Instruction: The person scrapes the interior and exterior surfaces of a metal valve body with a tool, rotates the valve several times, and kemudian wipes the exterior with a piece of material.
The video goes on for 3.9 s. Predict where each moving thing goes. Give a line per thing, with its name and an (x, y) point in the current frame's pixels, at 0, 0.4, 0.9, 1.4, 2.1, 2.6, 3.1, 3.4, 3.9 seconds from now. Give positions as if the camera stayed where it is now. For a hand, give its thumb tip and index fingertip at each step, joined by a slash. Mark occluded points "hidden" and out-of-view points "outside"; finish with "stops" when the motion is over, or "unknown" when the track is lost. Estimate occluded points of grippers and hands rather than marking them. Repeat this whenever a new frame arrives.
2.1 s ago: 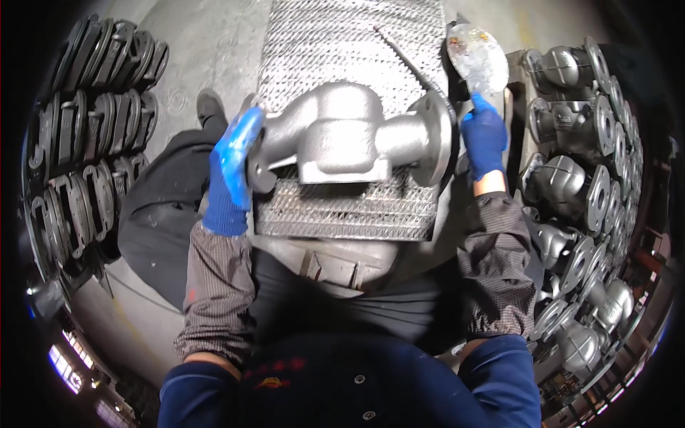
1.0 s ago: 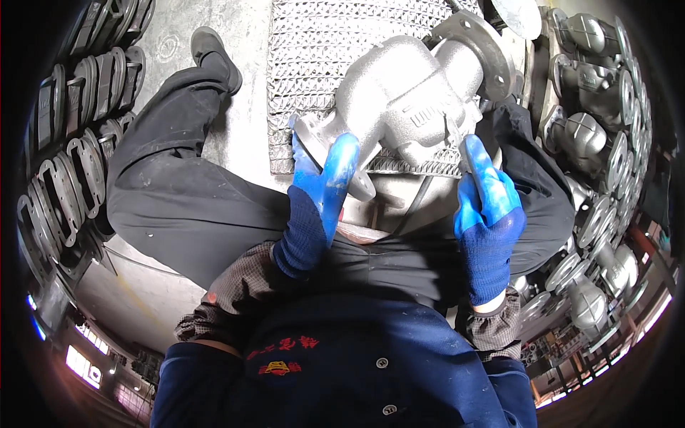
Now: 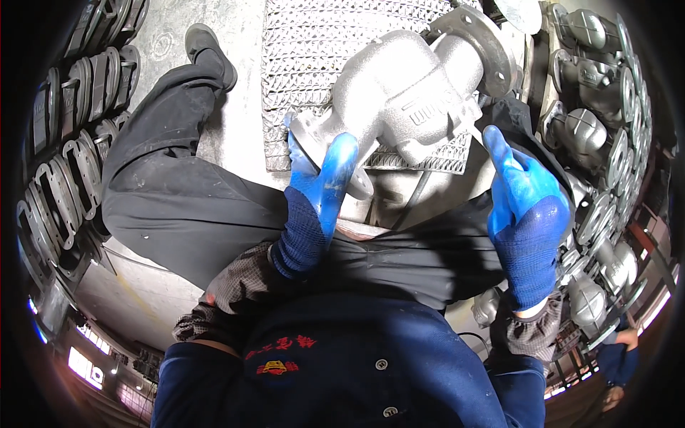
thin metal scraper: (477, 135) (476, 132) (470, 128) (470, 127) (467, 127) (462, 130) (457, 129) (474, 132) (469, 133)
left hand: (327, 160)/(336, 138) (318, 162)/(334, 142) (340, 161)/(342, 142) (343, 162)/(341, 142) (342, 162)/(325, 140) (340, 160)/(324, 137) (341, 168)/(334, 154) stops
right hand: (517, 180)/(498, 129) (525, 179)/(495, 124) (522, 171)/(493, 122) (522, 163)/(494, 121) (486, 163)/(484, 128) (479, 166)/(477, 130) (481, 164)/(478, 126) (509, 171)/(498, 132) (503, 176)/(490, 133)

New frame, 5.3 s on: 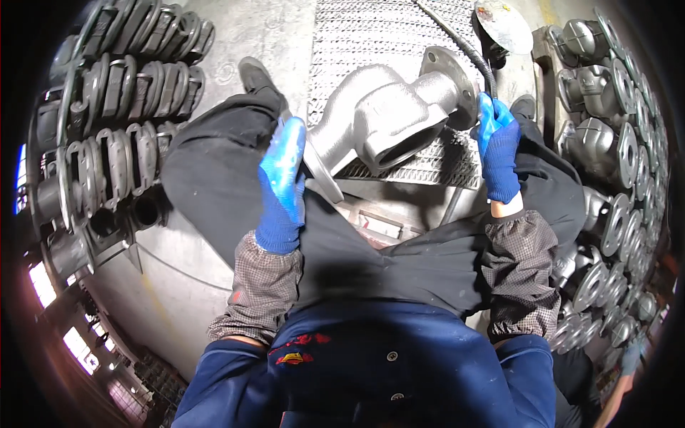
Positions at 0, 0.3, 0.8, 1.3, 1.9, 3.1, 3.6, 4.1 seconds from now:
silver flanged valve body: (383, 118) (376, 158) (391, 157) (363, 139) (613, 202) (650, 267) hidden hidden
thin metal scraper: (489, 94) (466, 102) hidden hidden hidden hidden (480, 95) (429, 98)
left hand: (302, 153)/(302, 118) (298, 143)/(306, 104) (366, 125)/(368, 83) (312, 91)/(328, 71) (621, 145)/(630, 132) (546, 102)/(540, 92) (448, 168)/(436, 169) (408, 115)/(388, 127)
right hand: (480, 97)/(475, 101) (448, 111)/(446, 116) (448, 140)/(443, 105) (439, 120)/(430, 92) (638, 213)/(639, 193) unknown

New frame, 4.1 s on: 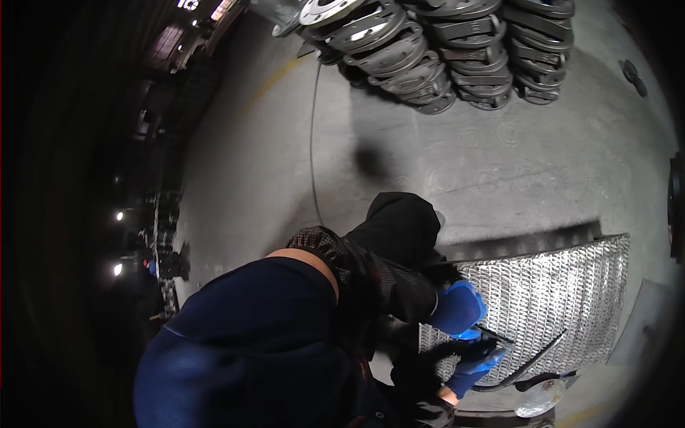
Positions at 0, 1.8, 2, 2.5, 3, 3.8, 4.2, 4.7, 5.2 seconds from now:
left hand: (471, 335)/(464, 319) (329, 158)/(337, 156) (335, 120)/(344, 122) (383, 90)/(381, 99) (453, 89)/(442, 92) unknown
right hand: (500, 351)/(491, 334) (514, 374)/(519, 380) (554, 339)/(557, 345) (584, 385)/(577, 390) unknown

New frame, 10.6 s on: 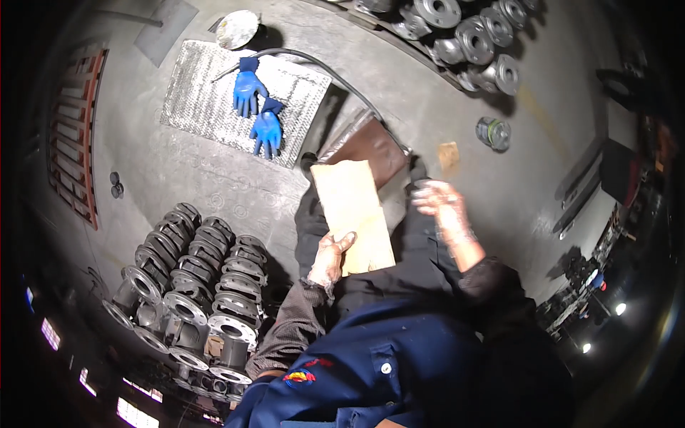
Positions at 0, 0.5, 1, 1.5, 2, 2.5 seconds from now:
brown cardboard sheet: (354, 216) (326, 142) (353, 150) (356, 152) (342, 150) (279, 138)
green and black tin can: (493, 134) (493, 134) (488, 133) (477, 149) (470, 145) hidden
left hand: (355, 235)/(356, 224) (336, 161)/(330, 155) (356, 162)/(350, 152) (351, 168)/(346, 160) (348, 167)/(344, 161) (290, 149)/(285, 145)
right hand: (428, 193)/(425, 187) (515, 158)/(515, 163) (507, 145)/(507, 148) (506, 169)/(505, 172) (471, 136)/(470, 138) (296, 29)/(297, 29)

